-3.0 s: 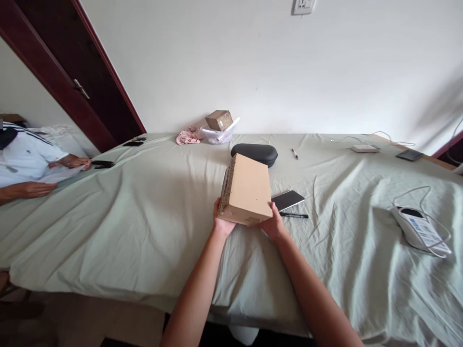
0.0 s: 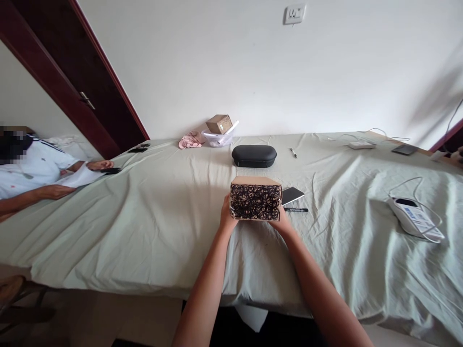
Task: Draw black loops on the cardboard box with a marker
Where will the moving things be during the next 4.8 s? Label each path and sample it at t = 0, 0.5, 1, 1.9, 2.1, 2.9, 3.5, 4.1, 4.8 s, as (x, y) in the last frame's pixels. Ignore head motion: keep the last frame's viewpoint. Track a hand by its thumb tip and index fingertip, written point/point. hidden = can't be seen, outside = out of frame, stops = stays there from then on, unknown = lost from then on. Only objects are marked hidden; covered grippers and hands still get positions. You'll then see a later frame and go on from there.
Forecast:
cardboard box with black loops: (255, 199) (254, 197) (255, 193) (235, 186) (231, 186) (231, 186) (234, 187) (237, 188) (242, 188)
black marker: (296, 209) (296, 209) (296, 209) (296, 209) (284, 207) (275, 201) (275, 205) (273, 207) (283, 202)
left hand: (246, 207)/(237, 193) (239, 205)/(238, 194) (228, 200)/(230, 188) (215, 196)/(230, 189) (212, 196)/(228, 187) (212, 197)/(228, 189) (215, 198)/(229, 190) (216, 197)/(229, 189) (222, 196)/(234, 191)
right hand: (262, 212)/(268, 198) (262, 209)/(267, 193) (271, 201)/(273, 187) (283, 216)/(274, 212) (289, 216)/(281, 210) (275, 203)/(271, 199) (270, 205)/(270, 204) (275, 211)/(280, 201) (277, 203)/(278, 195)

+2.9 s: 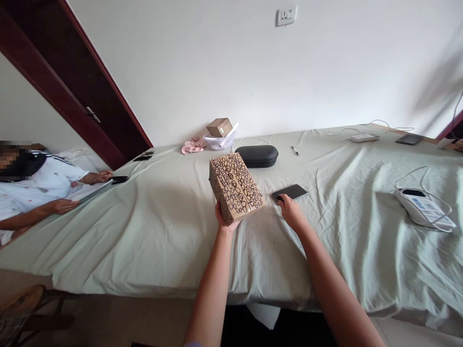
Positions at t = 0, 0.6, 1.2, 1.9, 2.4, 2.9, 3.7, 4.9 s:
cardboard box with black loops: (235, 187) (238, 188) (240, 188) (246, 188) (252, 187) (253, 186) (264, 187) (252, 186)
black marker: (279, 199) (280, 203) (279, 205) (289, 198) (303, 203) (305, 204) (332, 201) (315, 197)
left hand: (218, 199)/(232, 190) (220, 199)/(233, 190) (221, 198)/(234, 190) (226, 197)/(238, 192) (234, 197)/(229, 189) (248, 213)/(238, 188) (259, 220)/(247, 190) (241, 208)/(235, 189)
right hand: (280, 201)/(276, 197) (275, 203)/(275, 202) (280, 209)/(285, 199) (282, 200)/(282, 193) (272, 204)/(277, 198) (271, 204)/(275, 199) (288, 201)/(287, 200) (297, 191)/(299, 188)

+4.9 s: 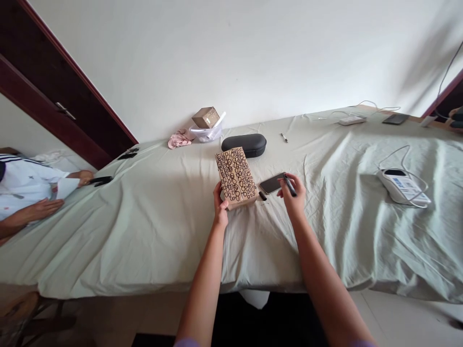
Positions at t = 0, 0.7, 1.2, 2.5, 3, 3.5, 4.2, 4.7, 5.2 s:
black marker: (289, 186) (273, 204) (271, 202) (264, 184) (273, 190) (272, 192) (264, 182) (267, 189) (264, 192)
right hand: (281, 179)/(284, 177) (274, 208)/(271, 204) (275, 206)/(270, 203) (264, 187)/(264, 187) (276, 173)/(271, 186) (272, 176)/(270, 185) (260, 187)/(259, 184) (260, 190)/(260, 179) (260, 192)/(257, 184)

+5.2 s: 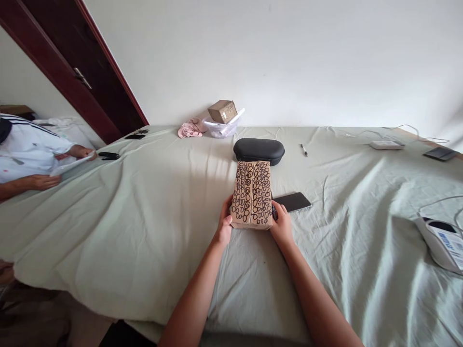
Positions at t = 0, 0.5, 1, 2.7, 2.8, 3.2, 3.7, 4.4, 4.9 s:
cardboard box with black loops: (252, 195) (252, 195) (250, 200) (265, 239) (263, 244) (262, 251) (241, 259) (255, 273) (268, 268)
black marker: (274, 212) (273, 214) (272, 215) hidden hidden hidden (270, 242) stops
right hand: (270, 212)/(268, 202) (269, 213)/(265, 202) (269, 214)/(263, 204) (284, 280)/(280, 260) (285, 285)/(282, 266) (286, 292)/(280, 269) (291, 300)/(284, 273) (282, 333)/(292, 258) (296, 315)/(292, 268)

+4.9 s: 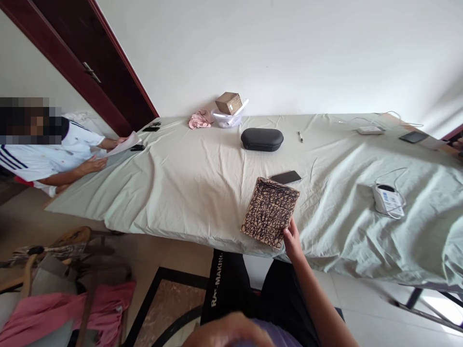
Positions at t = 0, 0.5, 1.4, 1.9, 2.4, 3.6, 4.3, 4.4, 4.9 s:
cardboard box with black loops: (270, 212) (270, 219) (261, 167) (263, 167) (265, 164) (265, 164) (262, 162) (261, 162) (272, 164)
right hand: (284, 228)/(284, 212) (291, 230)/(278, 222) (282, 175)/(271, 174) (273, 181)/(265, 181) (278, 178)/(268, 178) (281, 176)/(274, 174) (274, 177)/(271, 175) (274, 176)/(271, 175) (274, 179)/(268, 180)

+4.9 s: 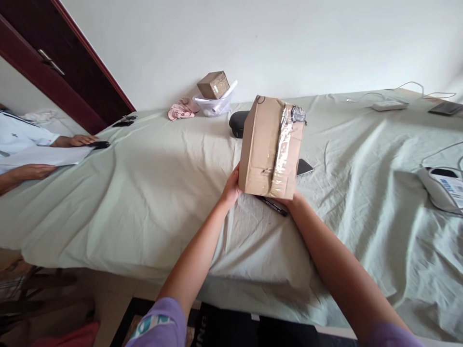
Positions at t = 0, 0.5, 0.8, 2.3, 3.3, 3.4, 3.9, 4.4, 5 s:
cardboard box with black loops: (271, 147) (260, 148) (274, 146) (249, 151) (234, 158) (234, 157) (235, 157) (238, 157) (242, 152)
right hand: (277, 168)/(267, 172) (282, 172)/(264, 169) (276, 173)/(275, 165) unknown

